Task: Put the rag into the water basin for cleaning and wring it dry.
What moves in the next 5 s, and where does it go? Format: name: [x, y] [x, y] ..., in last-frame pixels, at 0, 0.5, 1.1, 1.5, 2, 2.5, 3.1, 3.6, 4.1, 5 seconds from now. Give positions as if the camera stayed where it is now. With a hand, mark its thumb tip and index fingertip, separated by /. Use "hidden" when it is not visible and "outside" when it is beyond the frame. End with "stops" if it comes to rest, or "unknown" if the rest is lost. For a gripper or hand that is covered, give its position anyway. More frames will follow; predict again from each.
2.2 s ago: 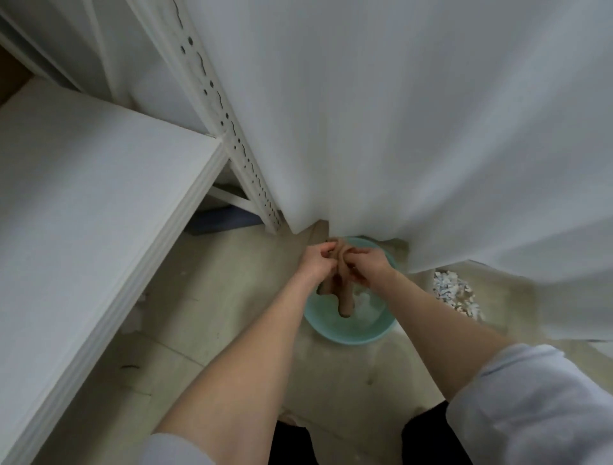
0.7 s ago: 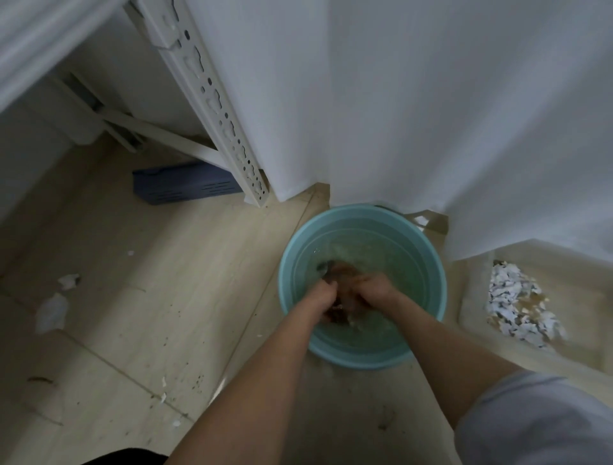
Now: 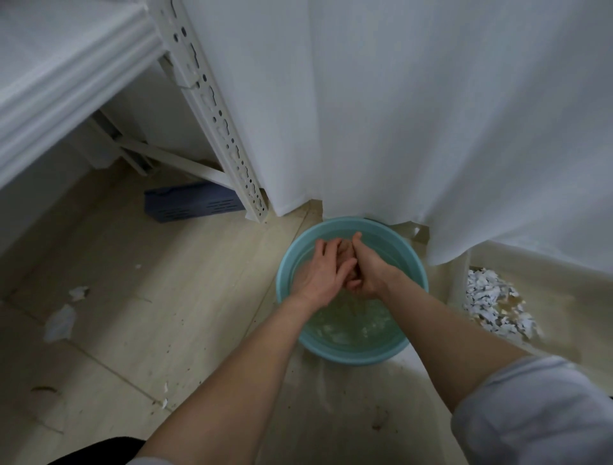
brown rag with dark trim: [347, 259] [341, 271] [340, 256] [343, 297] [343, 300] [340, 252] [343, 291] [345, 291] [335, 264] [335, 259]
left hand: [352, 256]/[341, 242] [331, 222]/[334, 236] [322, 235]/[307, 229] [328, 317]/[330, 304] [336, 309]/[330, 305] [341, 215]/[343, 213] [328, 305]/[330, 281] [325, 302]/[316, 287] [321, 263]/[325, 248] [333, 231]/[340, 241]
right hand: [357, 231]/[339, 257] [335, 238]/[338, 247] [356, 237]/[368, 240] [342, 307]/[353, 293] [339, 321]/[347, 296] [348, 269]/[347, 263] [355, 294]/[354, 274] [371, 295]/[381, 287] [357, 259]/[349, 262] [337, 236]/[332, 268]

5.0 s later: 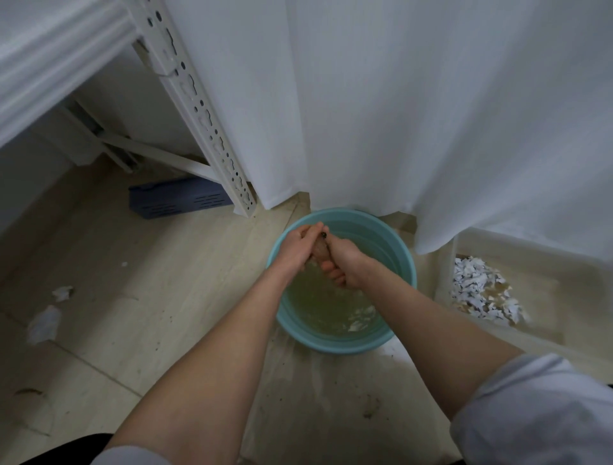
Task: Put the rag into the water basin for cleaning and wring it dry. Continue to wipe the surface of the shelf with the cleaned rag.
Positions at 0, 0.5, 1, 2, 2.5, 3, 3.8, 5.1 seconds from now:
brown rag with dark trim: [322, 249] [318, 262] [331, 244] [323, 262] [324, 238] [286, 85] hidden hidden
left hand: [319, 221]/[327, 231] [318, 246]/[319, 256] [333, 222]/[337, 226] [320, 237]/[327, 252] [320, 214]/[313, 225] [258, 63]/[263, 83] unknown
right hand: [324, 226]/[319, 258] [325, 236]/[328, 261] [330, 225]/[330, 245] [333, 236]/[326, 261] [322, 241]/[317, 234] [314, 46]/[295, 44] unknown

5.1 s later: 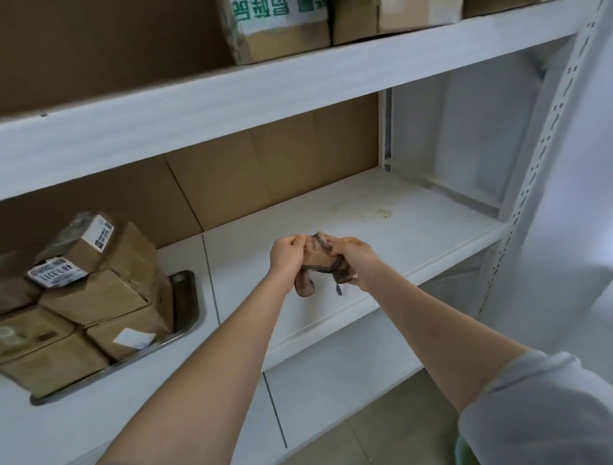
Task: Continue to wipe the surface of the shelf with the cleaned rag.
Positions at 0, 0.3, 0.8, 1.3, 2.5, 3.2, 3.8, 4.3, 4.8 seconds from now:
brown rag with dark trim: [321, 262] [283, 254] [283, 275] [319, 266] [344, 232] [416, 217] [432, 214] [407, 207] [447, 206]
left hand: [299, 236]/[310, 245] [259, 233]/[270, 239] [253, 255]/[259, 253] [345, 275]/[350, 265] [357, 230]/[338, 224] [430, 219]/[428, 215] [456, 223]/[450, 208] [428, 209]/[417, 200] [464, 215]/[472, 212]
right hand: [333, 255]/[332, 248] [304, 256]/[297, 249] [312, 247]/[318, 237] [354, 247]/[353, 236] [440, 222]/[440, 215] [448, 202]/[446, 199] [478, 201]/[473, 199] [483, 205]/[474, 202] [477, 198]/[469, 196]

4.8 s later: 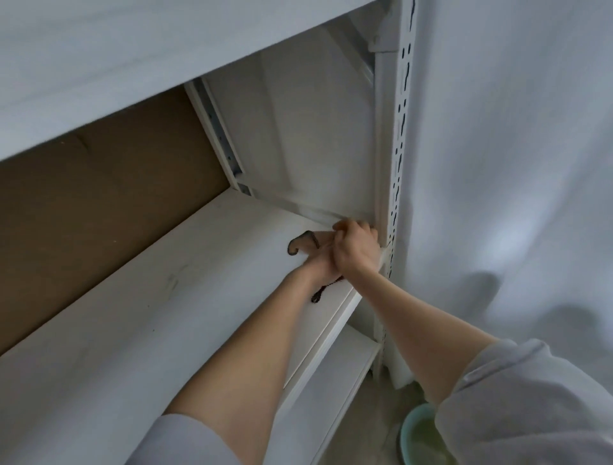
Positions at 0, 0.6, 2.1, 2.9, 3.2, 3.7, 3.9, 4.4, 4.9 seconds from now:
brown rag with dark trim: [314, 249] [163, 337] [120, 401] outside outside [182, 386] [209, 407] outside outside
left hand: [336, 259]/[345, 248] [204, 313]/[172, 322] [159, 383]/[142, 356] outside/[57, 455] [21, 459]/outside [222, 382]/[228, 343] [249, 406]/[245, 370] outside/[155, 439] outside/[145, 450]
right hand: [346, 230]/[337, 225] [269, 278]/[265, 269] [227, 347]/[227, 331] [154, 383]/[156, 361] [142, 384]/[145, 363] [238, 356]/[239, 347] [264, 368]/[259, 349] [195, 444]/[192, 422] [208, 443]/[201, 420]

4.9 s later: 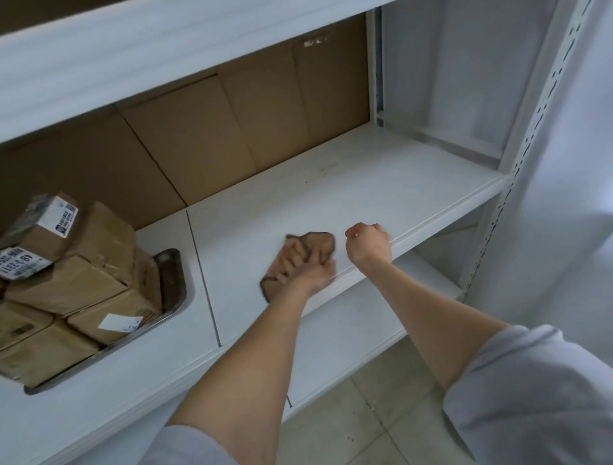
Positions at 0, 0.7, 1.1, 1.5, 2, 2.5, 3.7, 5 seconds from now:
brown rag with dark trim: [297, 259] [310, 244] [237, 224] [255, 202] [357, 191] [388, 189] [393, 226] [353, 251]
left hand: [333, 256]/[312, 240] [305, 241]/[314, 234] [260, 217]/[245, 213] [289, 210]/[269, 203] [358, 204]/[365, 194] [412, 206]/[409, 183] [387, 227]/[390, 233] [354, 265]/[337, 225]
right hand: [358, 235]/[349, 230] [300, 211]/[297, 220] [304, 201]/[302, 201] [335, 191]/[331, 186] [377, 177]/[379, 180] [449, 192]/[446, 190] [394, 217]/[390, 219] [362, 252]/[360, 248]

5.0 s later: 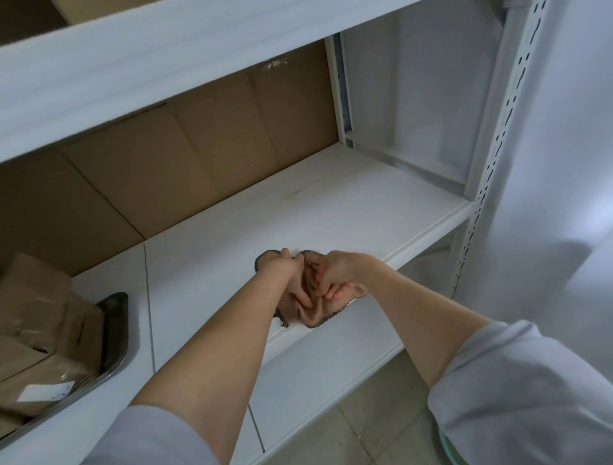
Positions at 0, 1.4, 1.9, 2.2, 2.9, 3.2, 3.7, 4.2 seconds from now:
brown rag with dark trim: [311, 292] [240, 218] [253, 211] [262, 207] [213, 229] [276, 207] [204, 238] [240, 228]
left hand: [312, 308]/[297, 261] [262, 206]/[252, 212] [257, 209]/[242, 208] [279, 207]/[275, 202] [254, 229]/[237, 227] [289, 209]/[288, 198] [229, 230]/[215, 224] [265, 233]/[257, 218]
right hand: [320, 294]/[318, 290] [305, 197]/[297, 197] [334, 194]/[330, 188] [332, 195]/[328, 190] [314, 201]/[311, 197] [329, 197]/[328, 193] [325, 202]/[322, 197] [300, 208]/[297, 204]

